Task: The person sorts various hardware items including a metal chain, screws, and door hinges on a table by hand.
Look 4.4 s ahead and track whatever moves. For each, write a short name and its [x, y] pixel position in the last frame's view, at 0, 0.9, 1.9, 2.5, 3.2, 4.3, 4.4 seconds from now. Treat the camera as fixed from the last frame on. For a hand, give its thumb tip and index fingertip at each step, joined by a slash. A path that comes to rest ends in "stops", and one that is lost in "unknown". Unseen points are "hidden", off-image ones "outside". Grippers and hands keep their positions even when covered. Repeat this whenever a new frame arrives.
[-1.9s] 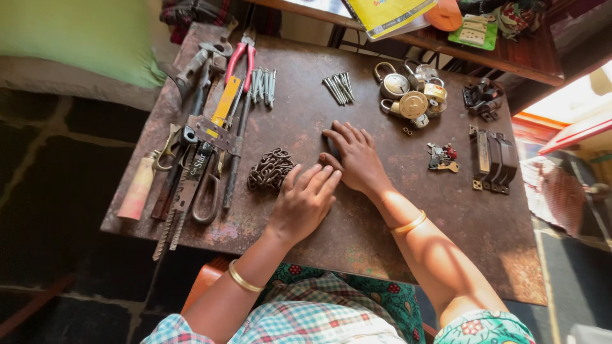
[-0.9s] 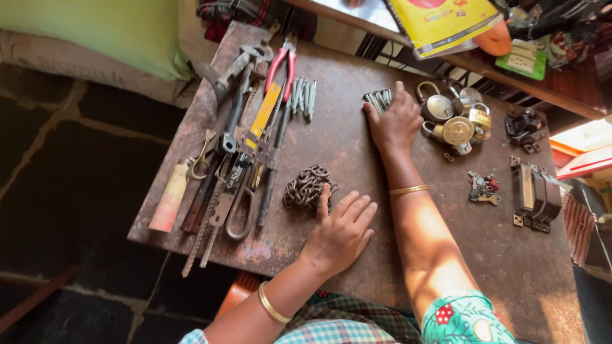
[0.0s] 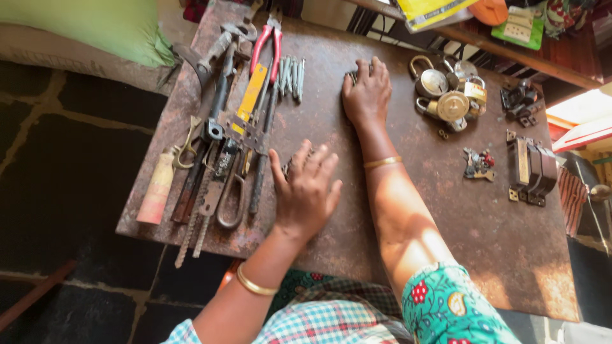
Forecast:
bunch of long steel screws: [353, 76] hidden hidden hidden hidden [349, 131] [348, 130]
metal chain: [289, 168] [314, 156] [318, 184] [327, 193] [322, 204] stops
left hand: [339, 184]/[333, 157] [337, 183]/[332, 163] [335, 185]/[325, 167] [340, 190]/[331, 179] [346, 179]/[334, 163] [283, 162]/[292, 134] [286, 160]/[293, 135]
right hand: [348, 77]/[361, 62] [349, 74]/[359, 69] [351, 111]/[355, 108] [352, 125]/[353, 120] [349, 128]/[352, 118] [343, 132]/[349, 111] [340, 133]/[353, 110]

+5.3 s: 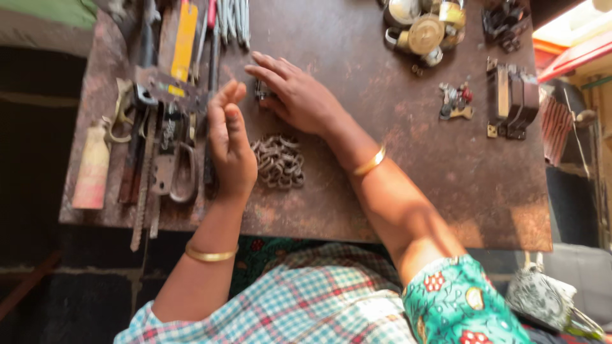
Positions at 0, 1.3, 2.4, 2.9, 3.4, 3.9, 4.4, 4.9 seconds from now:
bunch of long steel screws: [262, 89] [248, 81] [253, 79] [248, 80] stops
metal chain: [278, 161] [278, 161] [278, 161] [278, 161] [278, 161] [278, 161] [284, 164] [310, 171]
left hand: [229, 112]/[234, 85] [220, 110]/[218, 79] [198, 106]/[211, 65] [201, 114]/[215, 77] [193, 114]/[210, 73] [277, 123]/[260, 83] [237, 133]/[270, 100] [319, 166]/[307, 116]
right hand: [263, 101]/[253, 62] [253, 104]/[250, 56] [277, 89]/[285, 70] [266, 88]/[260, 61] [266, 91]/[261, 62] [288, 108]/[300, 50] [282, 206]/[295, 130] [293, 189]/[301, 135]

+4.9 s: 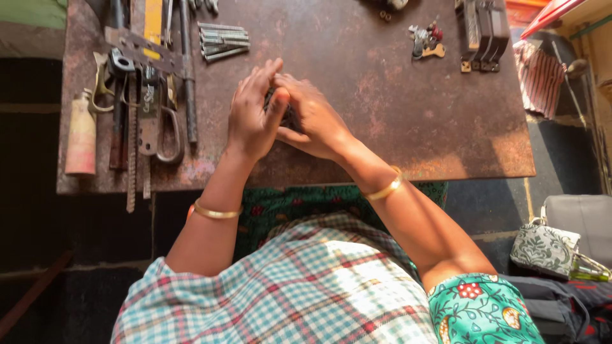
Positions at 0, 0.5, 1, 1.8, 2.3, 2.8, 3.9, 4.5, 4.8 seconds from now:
metal chain: [284, 110] [289, 112] [290, 98] [267, 72] stops
bunch of keys: [427, 40] [418, 44] [394, 56] [355, 62] [283, 11] hidden outside outside outside
left hand: [287, 96]/[277, 61] [309, 115]/[298, 92] [304, 83]/[287, 57] [344, 83]/[321, 25] [313, 57]/[287, 1] [310, 58]/[295, 9] [312, 57]/[305, 21] stops
right hand: [273, 130]/[274, 79] [401, 50]/[432, 19] [389, 57]/[398, 45] [351, 67]/[355, 45] [285, 12]/outside outside outside [369, 28]/[360, 13] [374, 31]/[374, 12]

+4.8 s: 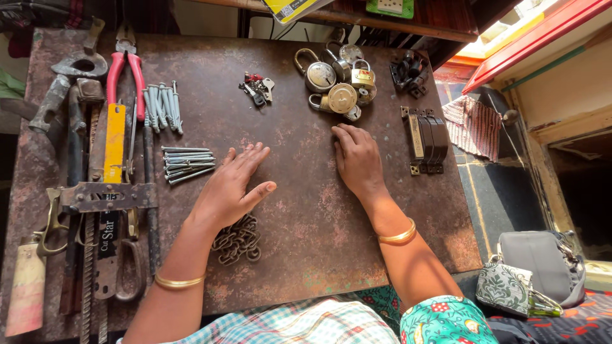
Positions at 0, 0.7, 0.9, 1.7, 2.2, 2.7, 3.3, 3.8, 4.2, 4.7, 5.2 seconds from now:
bunch of keys: [256, 89] [256, 89] [256, 89] [256, 89] [256, 89] [256, 89] [256, 89] [256, 89] [247, 83] [236, 70] [251, 80]
pair of small metal nuts: [344, 124] [344, 124] [344, 124] [344, 124] [344, 124] [242, 103] [230, 106] stops
left hand: [276, 186]/[266, 147] [276, 184]/[267, 148] [275, 185]/[266, 149] [271, 182]/[261, 150] [272, 182]/[263, 149] [272, 182]/[263, 150] [269, 180]/[263, 160] [267, 176]/[263, 172] stops
right hand: [339, 143]/[337, 127] [342, 147]/[333, 130] [316, 149]/[306, 139] [243, 106]/[238, 100] [271, 104]/[245, 90] [264, 109]/[239, 83] [247, 123]/[225, 123] [280, 98]/[260, 69] [246, 101]/[241, 61] [238, 80]/[233, 69] [275, 98]/[264, 84]

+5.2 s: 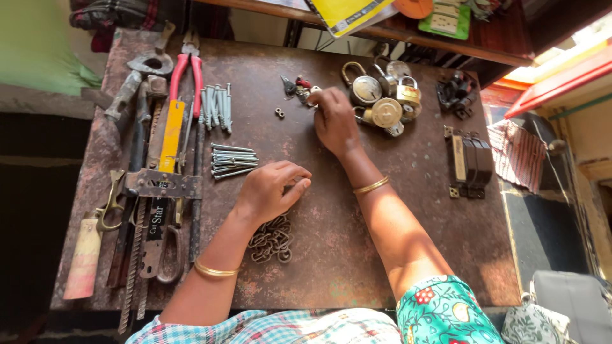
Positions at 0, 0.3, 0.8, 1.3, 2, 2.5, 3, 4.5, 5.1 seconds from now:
stack of metal door handles: [468, 161] [468, 161] [468, 161] [468, 161] [462, 169] [437, 170] [344, 176] [307, 167] [306, 170]
left hand: [308, 182]/[306, 176] [304, 182]/[303, 175] [319, 186]/[321, 181] [419, 222]/[418, 202] [450, 155]/[453, 156] [431, 168]/[436, 163] [331, 173]/[342, 165] [304, 165]/[272, 137] [310, 172]/[272, 139]
right hand: [321, 110]/[312, 96] [304, 162]/[300, 137] [405, 265]/[417, 228] [525, 178]/[536, 161] [492, 164]/[488, 160] [457, 172]/[451, 153] [356, 180]/[350, 161] [325, 176]/[325, 151] [323, 179]/[326, 152]

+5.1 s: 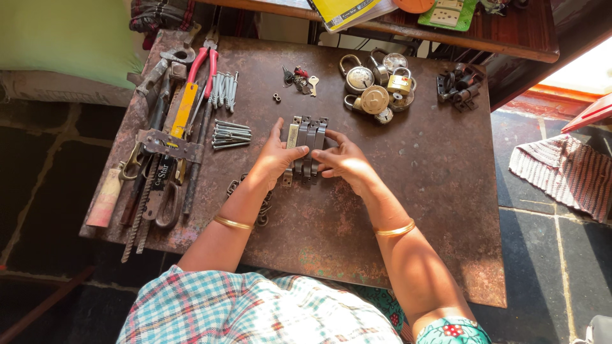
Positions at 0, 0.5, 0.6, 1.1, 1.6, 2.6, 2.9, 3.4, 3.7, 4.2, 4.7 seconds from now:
metal chain: [244, 196] [244, 196] [244, 196] [244, 196] [244, 196] [244, 196] [244, 196] [263, 198] [252, 193] [248, 188] [248, 188]
left hand: [306, 149]/[279, 119] [304, 147]/[282, 122] [304, 146]/[282, 123] [307, 150]/[284, 123] [301, 138]/[280, 125] [293, 167]/[292, 133] [297, 161]/[299, 132] [280, 211]/[272, 189] [269, 196]/[265, 189] [297, 215]/[295, 195] [369, 228]/[374, 203]
right hand: [316, 154]/[327, 134] [314, 152]/[325, 129] [316, 150]/[323, 133] [322, 155]/[321, 144] [322, 155]/[320, 144] [316, 162]/[322, 131] [320, 159]/[327, 130] [330, 142]/[336, 135] [332, 140]/[337, 133] [340, 137]/[344, 128] [408, 115]/[407, 111]

